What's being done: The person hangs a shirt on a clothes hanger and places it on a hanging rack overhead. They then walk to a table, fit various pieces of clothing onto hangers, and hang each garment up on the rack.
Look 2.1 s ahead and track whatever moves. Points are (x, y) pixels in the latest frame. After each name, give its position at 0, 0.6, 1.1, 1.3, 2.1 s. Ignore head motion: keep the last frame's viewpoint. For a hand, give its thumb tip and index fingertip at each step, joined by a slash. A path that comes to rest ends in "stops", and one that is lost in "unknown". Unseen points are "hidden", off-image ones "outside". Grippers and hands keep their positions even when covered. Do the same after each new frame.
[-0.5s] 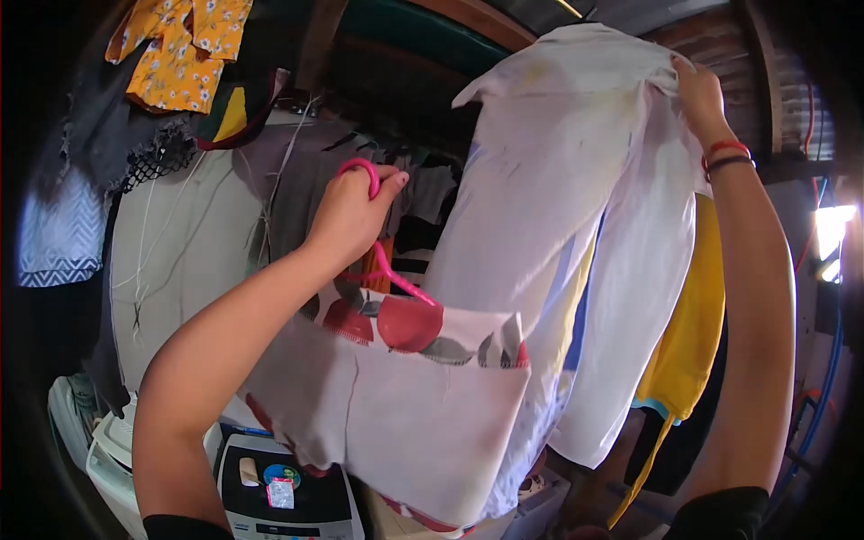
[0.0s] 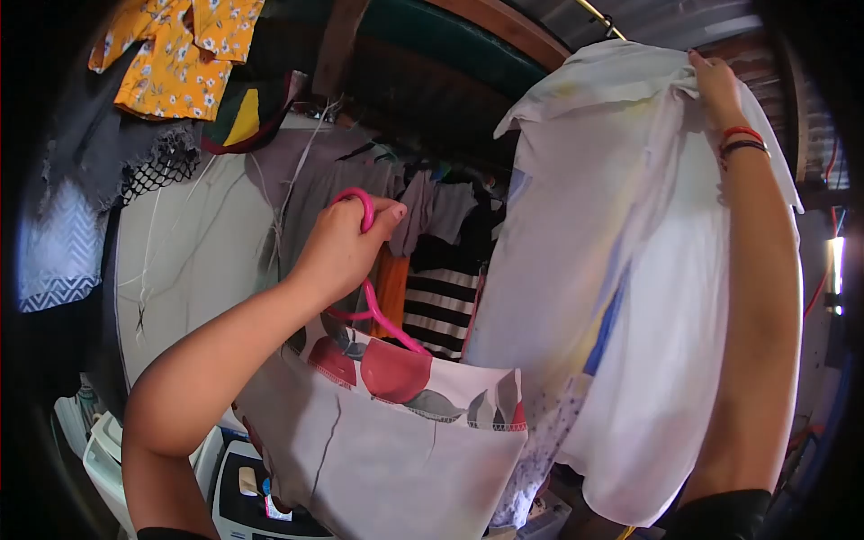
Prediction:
white shorts with red fruit print: (385, 439) (503, 344) (521, 309) (531, 276) (592, 109)
pink plastic hanger: (374, 313) (484, 171) (476, 116) (494, 90) (582, 20)
white collared shirt: (621, 263) (676, 171) stops
left hand: (401, 209)/(390, 210) (502, 84)/(478, 104) (476, 34)/(464, 68) (491, 27)/(465, 55) (450, 183)/(452, 161)
right hand: (687, 50)/(696, 61) (599, 224)/(603, 234) (647, 162)/(628, 174) (649, 129)/(640, 130) (658, 21)/(670, 34)

